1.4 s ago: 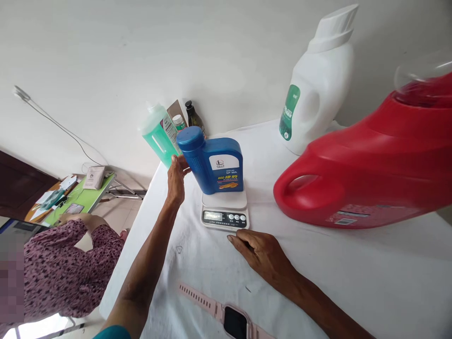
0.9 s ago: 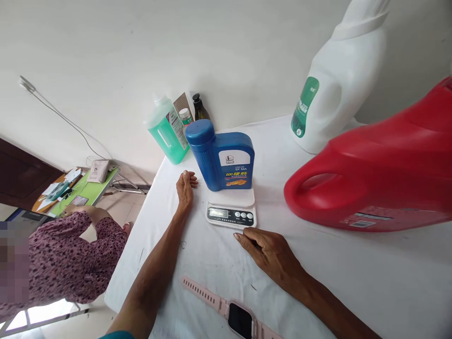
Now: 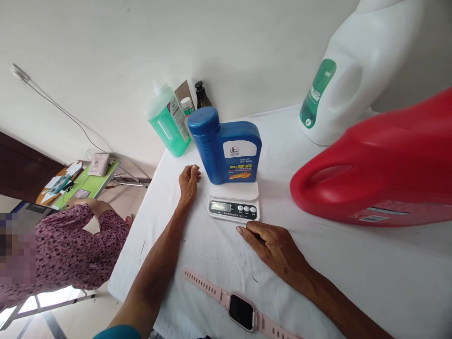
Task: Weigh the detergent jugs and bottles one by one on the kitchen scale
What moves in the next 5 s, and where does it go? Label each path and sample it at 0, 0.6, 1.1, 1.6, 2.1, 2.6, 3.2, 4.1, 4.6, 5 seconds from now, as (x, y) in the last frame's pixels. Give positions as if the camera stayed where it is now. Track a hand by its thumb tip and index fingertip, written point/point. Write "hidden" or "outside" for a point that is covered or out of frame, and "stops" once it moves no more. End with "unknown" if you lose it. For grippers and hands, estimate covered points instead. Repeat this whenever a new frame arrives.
blue motor oil bottle: (227, 151) (227, 151) (227, 151) (227, 151) (225, 148) (196, 125) (205, 125) (189, 110) stops
red detergent jug: (381, 169) (381, 169) (381, 169) (381, 169) (381, 169) (381, 169) (381, 169) outside outside (249, 119)
left hand: (195, 164)/(200, 170) (196, 164)/(200, 171) (196, 164)/(200, 170) (186, 152)/(202, 143) (227, 141)/(213, 138) (200, 115)/(186, 116) (208, 115)/(190, 117) (418, 141)/(350, 171) (360, 100)/(305, 150) (207, 113)/(199, 146)

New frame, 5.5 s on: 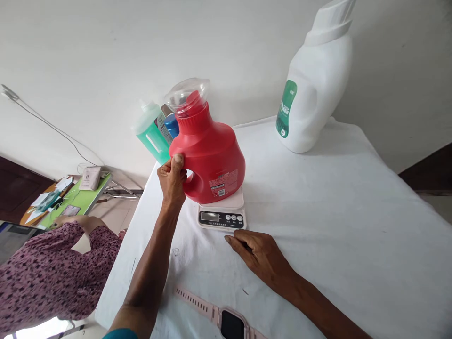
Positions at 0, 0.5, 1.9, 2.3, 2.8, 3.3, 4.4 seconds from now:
red detergent jug: (208, 157) (208, 158) (207, 155) (207, 155) (207, 155) (207, 156) (215, 123)
left hand: (176, 152)/(172, 176) (167, 149)/(177, 171) (179, 179)/(176, 194) (180, 180)/(177, 195) (171, 177)/(184, 187) (190, 164)/(186, 177) (207, 118)/(199, 137)

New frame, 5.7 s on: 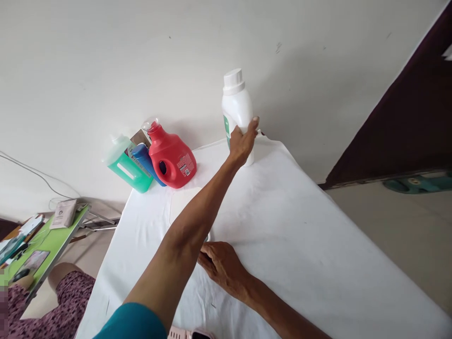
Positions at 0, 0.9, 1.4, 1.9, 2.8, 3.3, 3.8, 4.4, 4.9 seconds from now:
white detergent jug: (238, 118) (188, 151) (161, 180) (164, 179) (163, 178) (163, 178) (163, 178) (163, 175) (157, 177)
left hand: (257, 112)/(256, 128) (160, 148)/(160, 178) (136, 181)/(136, 203) (136, 185)/(142, 205) (139, 208)/(150, 224) (139, 212)/(149, 229) (132, 224)/(142, 240) (130, 193)/(143, 190) (133, 181)/(136, 201)
right hand: (198, 253)/(211, 262) (194, 251)/(212, 263) (192, 252)/(212, 263) (193, 252)/(212, 263) (190, 253)/(211, 264) stops

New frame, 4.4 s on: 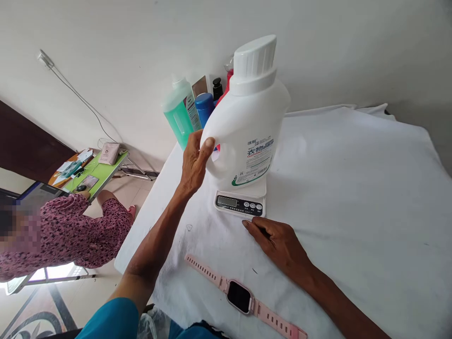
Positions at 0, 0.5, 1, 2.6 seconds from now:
red detergent jug: (227, 85) (227, 85) (227, 85) (226, 115)
white detergent jug: (246, 127) (231, 129) (180, 139) (169, 145)
left hand: (210, 137)/(213, 140) (212, 124)/(202, 151) (165, 135)/(161, 155) (212, 171)/(219, 172)
right hand: (245, 222)/(265, 238) (245, 221)/(265, 236) (244, 221)/(265, 236) (209, 124)/(214, 131)

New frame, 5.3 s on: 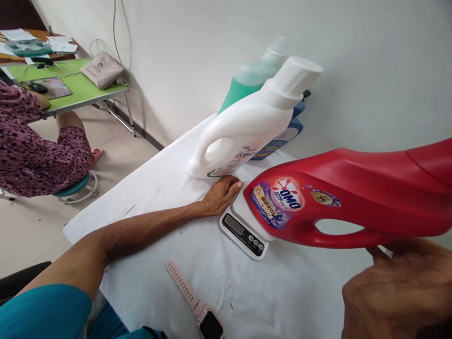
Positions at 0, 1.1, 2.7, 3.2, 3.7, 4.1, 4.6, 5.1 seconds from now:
red detergent jug: (346, 196) (346, 196) (354, 194) (427, 185) (416, 174) (409, 180) stops
right hand: outside/(383, 240) (302, 245)/(294, 251) outside/(397, 240) outside outside/(409, 161) unknown

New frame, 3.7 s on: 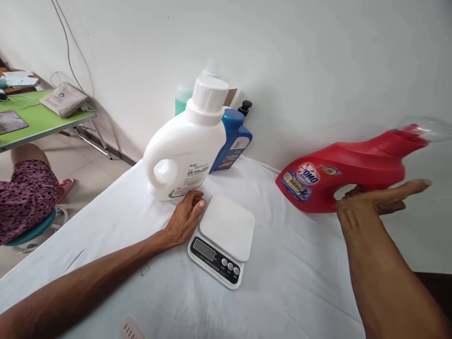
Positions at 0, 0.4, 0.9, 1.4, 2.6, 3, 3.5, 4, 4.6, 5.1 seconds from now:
blue motor oil bottle: (233, 141) (233, 141) (231, 145) (227, 159) (264, 205) (267, 203) stops

